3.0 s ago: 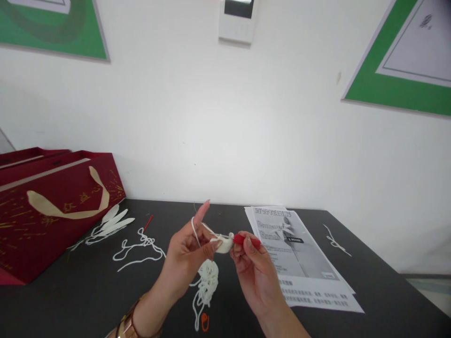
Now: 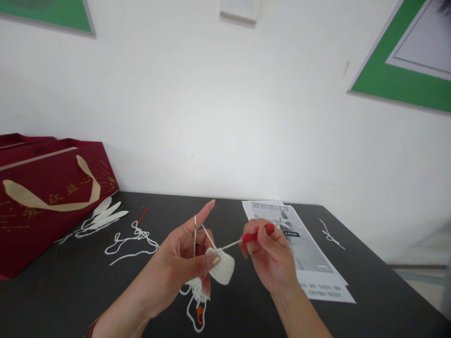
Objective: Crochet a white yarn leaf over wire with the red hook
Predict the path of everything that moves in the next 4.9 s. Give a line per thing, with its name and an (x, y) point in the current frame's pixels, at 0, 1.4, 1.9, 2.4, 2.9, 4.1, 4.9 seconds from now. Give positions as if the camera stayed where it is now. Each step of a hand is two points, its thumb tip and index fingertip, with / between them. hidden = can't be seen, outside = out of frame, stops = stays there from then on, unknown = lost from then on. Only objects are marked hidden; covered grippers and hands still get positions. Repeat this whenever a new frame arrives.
red crochet hook: (255, 235) (260, 276) (238, 279) (250, 259) (242, 271) (229, 280) (250, 258)
white crocheted leaf on wire: (221, 267) (217, 239) (217, 235) (219, 232) (220, 234) (217, 235) (213, 246)
left hand: (220, 255)/(214, 203) (215, 234)/(196, 197) (214, 232)/(194, 197) (214, 231)/(191, 196) (216, 233)/(186, 190) (215, 232)/(190, 189) (214, 241)/(204, 194)
right hand: (258, 226)/(253, 235) (246, 268)/(237, 258) (234, 274)/(224, 263) (238, 258)/(232, 250) (237, 265)/(225, 256) (232, 284)/(217, 263) (242, 260)/(229, 253)

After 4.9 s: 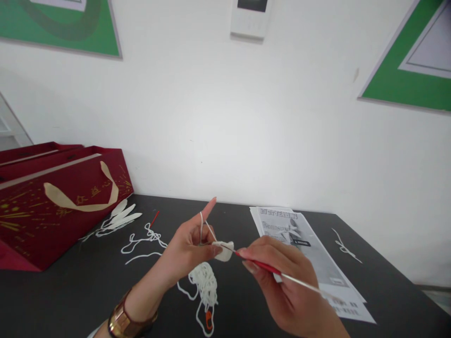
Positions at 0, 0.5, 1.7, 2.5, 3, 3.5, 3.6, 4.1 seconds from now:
red crochet hook: (259, 264) (271, 246) (253, 239) (255, 240) (248, 274) (258, 264) (261, 265) (269, 263)
white crocheted leaf on wire: (223, 251) (227, 281) (233, 250) (228, 246) (231, 243) (226, 256) (224, 253) (217, 263)
left hand: (224, 246)/(214, 200) (224, 273)/(232, 217) (230, 248)/(223, 204) (229, 238)/(221, 203) (228, 234)/(211, 203) (224, 242)/(222, 204) (223, 240)/(219, 201) (217, 249)/(222, 208)
right hand: (252, 265)/(240, 258) (266, 247)/(259, 249) (255, 233)/(248, 234) (255, 235)/(248, 233) (242, 273)/(234, 252) (251, 265)/(248, 256) (252, 265)/(249, 256) (262, 266)/(258, 261)

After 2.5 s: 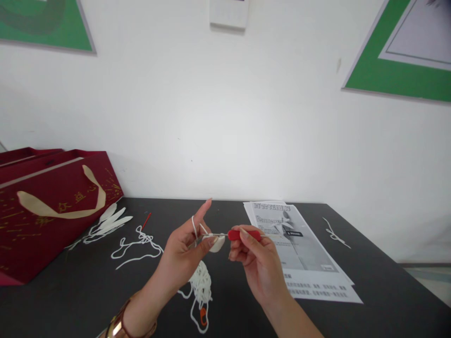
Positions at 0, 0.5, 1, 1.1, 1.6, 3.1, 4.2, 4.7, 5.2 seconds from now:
red crochet hook: (242, 235) (235, 269) (245, 259) (247, 259) (254, 257) (241, 240) stops
white crocheted leaf on wire: (216, 243) (220, 240) (213, 253) (211, 250) (203, 261) (217, 265) (219, 262) stops
left hand: (216, 235)/(208, 201) (215, 231)/(199, 202) (210, 240)/(209, 202) (209, 237)/(206, 199) (203, 248)/(209, 206) (219, 254)/(223, 226) (222, 246)/(215, 211) unknown
right hand: (242, 230)/(236, 228) (230, 268)/(219, 249) (238, 260)/(233, 252) (239, 260)/(235, 252) (248, 260)/(243, 256) (243, 233)/(236, 234) (239, 233)/(228, 237) (245, 232)/(231, 235) (241, 232)/(231, 235)

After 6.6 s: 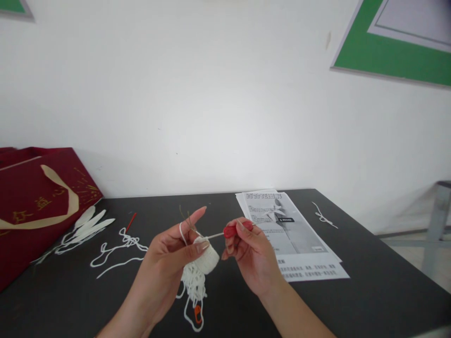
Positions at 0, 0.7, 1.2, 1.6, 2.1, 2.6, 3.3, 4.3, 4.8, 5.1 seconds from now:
red crochet hook: (236, 229) (255, 242) (252, 269) (235, 276) (221, 271) (216, 273) (256, 261) (261, 251) (234, 233) (238, 230)
white crocheted leaf on wire: (205, 258) (206, 248) (204, 238) (207, 233) (204, 235) (207, 237) (203, 258) (193, 308) (213, 248) (209, 246)
left hand: (209, 239)/(204, 211) (202, 241)/(193, 208) (202, 239)/(189, 210) (204, 240)/(189, 212) (201, 240)/(182, 208) (201, 238)/(187, 203) (204, 255)/(205, 219) (196, 297)/(213, 241) (209, 248)/(213, 222) (208, 244)/(214, 225)
right hand: (237, 221)/(230, 226) (252, 239)/(247, 237) (242, 269)/(235, 257) (231, 283)/(218, 263) (227, 288)/(209, 273) (219, 289)/(203, 280) (248, 264)/(238, 259) (260, 252)/(250, 255) (236, 225)/(228, 227) (239, 223)/(231, 226)

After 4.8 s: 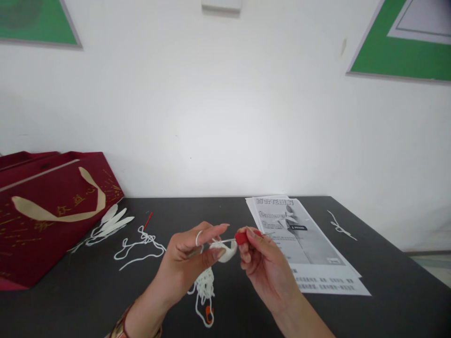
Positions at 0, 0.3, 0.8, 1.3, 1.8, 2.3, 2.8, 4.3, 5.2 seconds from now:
red crochet hook: (245, 238) (250, 235) (241, 236) (239, 234) (236, 235) (240, 236) (259, 203) (234, 230) (240, 234)
white crocheted leaf on wire: (225, 251) (222, 248) (219, 245) (213, 236) (219, 244) (230, 263) (244, 229) (217, 235) (219, 236)
left hand: (222, 250)/(226, 226) (221, 246)/(227, 229) (222, 243)/(216, 217) (216, 235)/(204, 206) (226, 242)/(223, 212) (203, 263)/(203, 275) (213, 185)/(207, 200) (213, 228)/(197, 199) (216, 232)/(197, 199)
right hand: (247, 229)/(240, 231) (251, 228)/(243, 231) (244, 231)/(240, 230) (242, 230)/(240, 230) (240, 229)/(235, 231) (237, 225)/(237, 231) (255, 194)/(254, 199) (237, 226)/(236, 224) (240, 229)/(232, 229)

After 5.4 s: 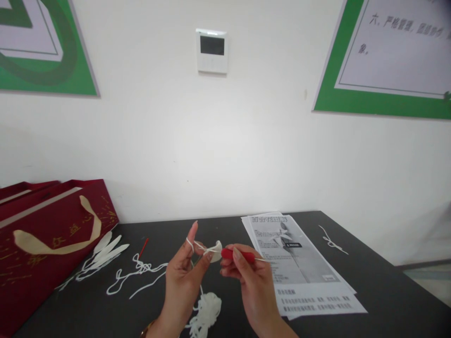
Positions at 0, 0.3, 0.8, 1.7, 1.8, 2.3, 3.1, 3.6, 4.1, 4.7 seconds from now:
red crochet hook: (236, 254) (223, 277) (242, 277) (250, 272) (250, 269) (237, 258) (234, 256) (234, 262) (239, 257) (254, 261)
white crocheted leaf on wire: (214, 253) (221, 259) (208, 278) (190, 309) (190, 311) (215, 281) (217, 288) (218, 301) (214, 293) (211, 291)
left hand: (211, 250)/(194, 223) (210, 253)/(202, 224) (202, 262)/(207, 223) (189, 286)/(214, 237) (189, 289)/(214, 240) (217, 268)/(219, 237) (218, 272)/(218, 233) (218, 283)/(219, 231) (218, 274)/(216, 229) (215, 272)/(209, 228)
right hand: (233, 252)/(227, 249) (224, 299)/(217, 279) (237, 280)/(230, 273) (252, 276)/(244, 276) (251, 267)/(245, 269) (238, 253)/(231, 255) (235, 249)/(230, 250) (235, 252)/(230, 258) (240, 249)/(235, 254) (256, 257)/(249, 262)

